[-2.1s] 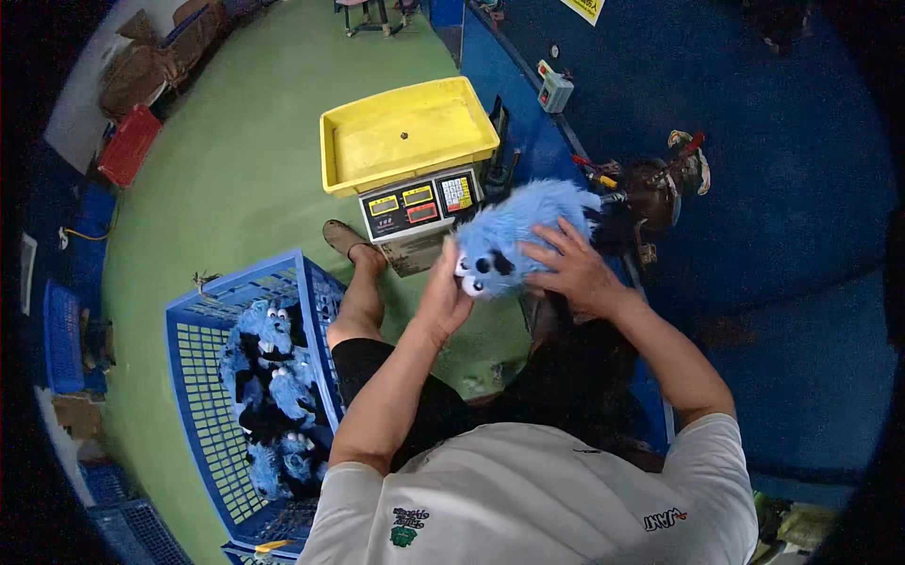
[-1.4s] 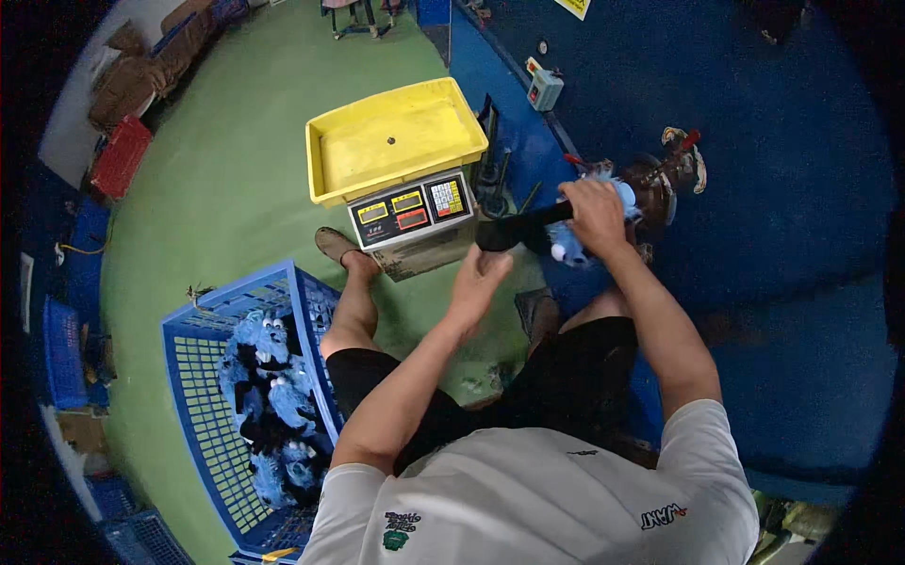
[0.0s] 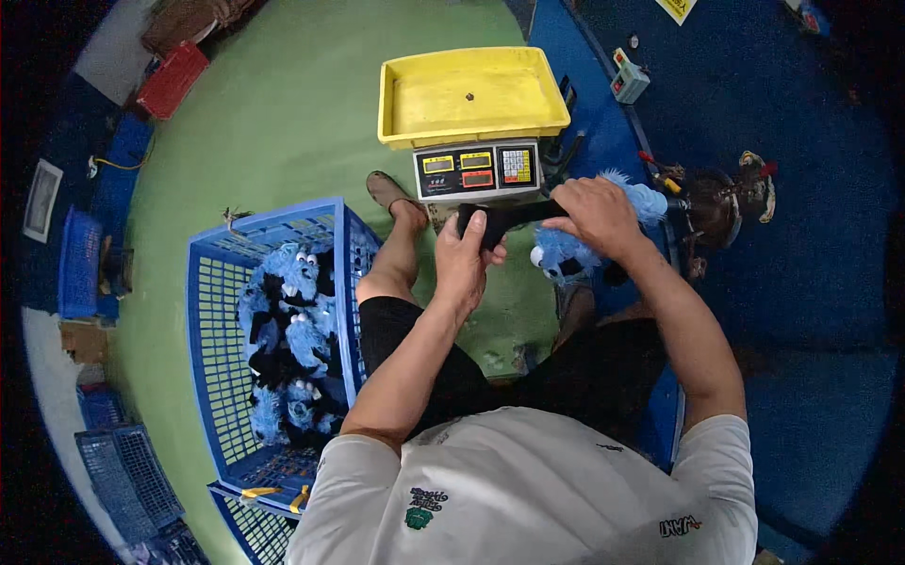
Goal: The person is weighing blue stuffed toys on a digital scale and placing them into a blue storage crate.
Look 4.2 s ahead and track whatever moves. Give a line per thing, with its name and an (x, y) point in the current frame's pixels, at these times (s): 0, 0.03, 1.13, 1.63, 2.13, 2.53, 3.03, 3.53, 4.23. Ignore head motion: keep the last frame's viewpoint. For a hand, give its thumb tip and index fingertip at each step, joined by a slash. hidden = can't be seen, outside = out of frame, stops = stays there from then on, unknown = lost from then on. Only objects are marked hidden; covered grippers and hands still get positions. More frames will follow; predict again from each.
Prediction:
fluffy blue stuffed toy with black limbs: (591, 233) (589, 232) (590, 208) stops
left hand: (480, 219)/(486, 215) (480, 220)/(484, 215) (346, 354)/(334, 355) (342, 362)/(334, 360) (336, 361)/(330, 355) stops
right hand: (549, 220)/(564, 201) (544, 216)/(560, 198) (590, 159)/(606, 168) stops

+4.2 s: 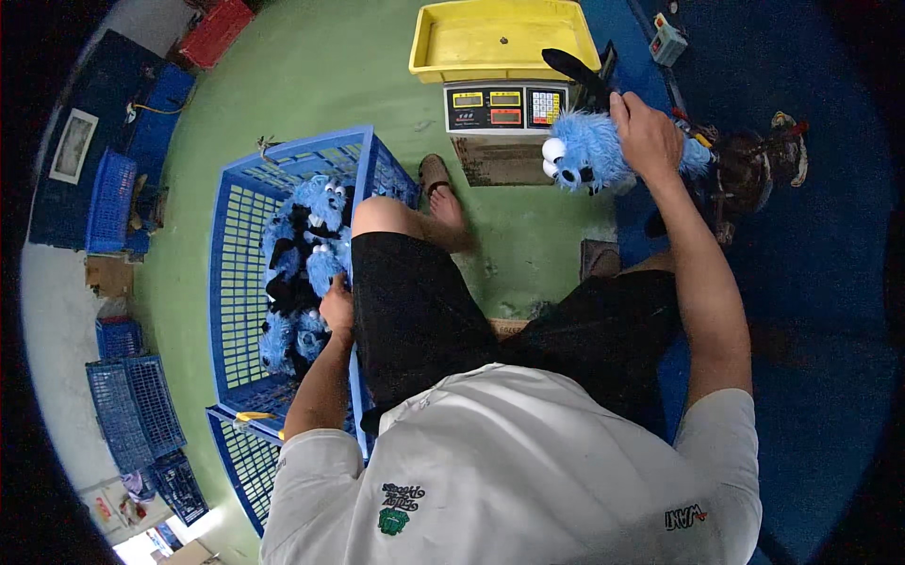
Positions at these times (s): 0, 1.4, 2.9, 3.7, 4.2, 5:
left hand: (350, 285)/(343, 282) (357, 280)/(343, 282) (553, 129)/(550, 122) (561, 145)/(559, 137) (554, 129)/(560, 118) (551, 131)/(553, 114)
right hand: (617, 102)/(633, 119) (613, 105)/(629, 121) (612, 143)/(616, 135) stops

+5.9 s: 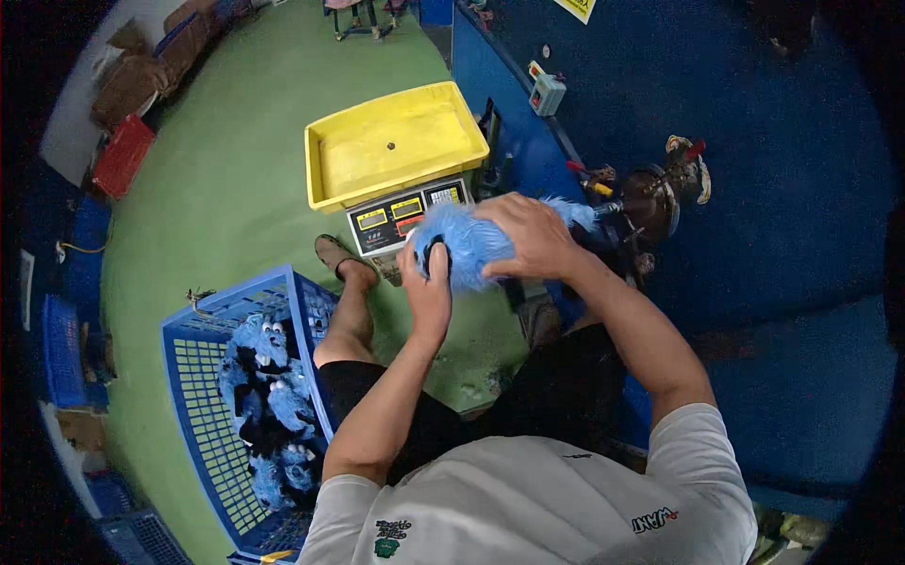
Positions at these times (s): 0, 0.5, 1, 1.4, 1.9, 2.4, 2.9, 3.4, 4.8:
fluffy blue stuffed toy with black limbs: (495, 239) (538, 230) (539, 228) (535, 221) (535, 228) (496, 237) (470, 240) (465, 240) (443, 241)
left hand: (460, 249)/(445, 232) (485, 234)/(469, 215) (488, 253)/(467, 232) (483, 237)/(464, 222) (485, 261)/(467, 249) (446, 268)/(425, 256) (473, 262)/(470, 256) (469, 261)/(465, 258) (458, 269)/(450, 258)
right hand: (495, 231)/(504, 212) (534, 191)/(550, 201) (535, 189)/(549, 199) (542, 186)/(555, 197) (543, 186)/(558, 195) (497, 194)/(513, 201) (479, 204)/(496, 209) (513, 209)/(530, 216) (497, 211)/(513, 218)

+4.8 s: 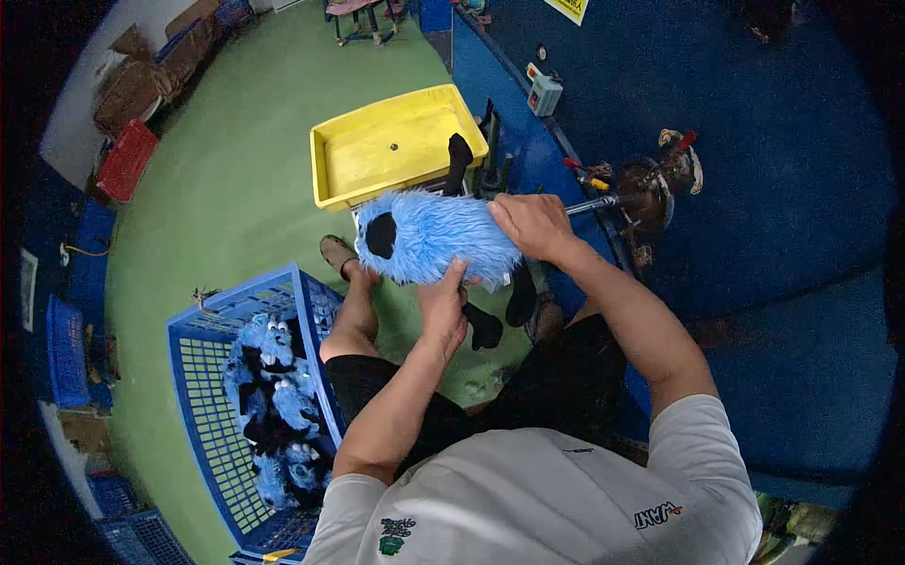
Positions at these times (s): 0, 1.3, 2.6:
fluffy blue stuffed toy with black limbs: (445, 237) (382, 148) (366, 142)
left hand: (459, 263)/(451, 253) (391, 225)/(402, 229) (345, 160)/(353, 164)
right hand: (496, 207)/(511, 213) (507, 195)/(525, 203) (508, 194)/(526, 202)

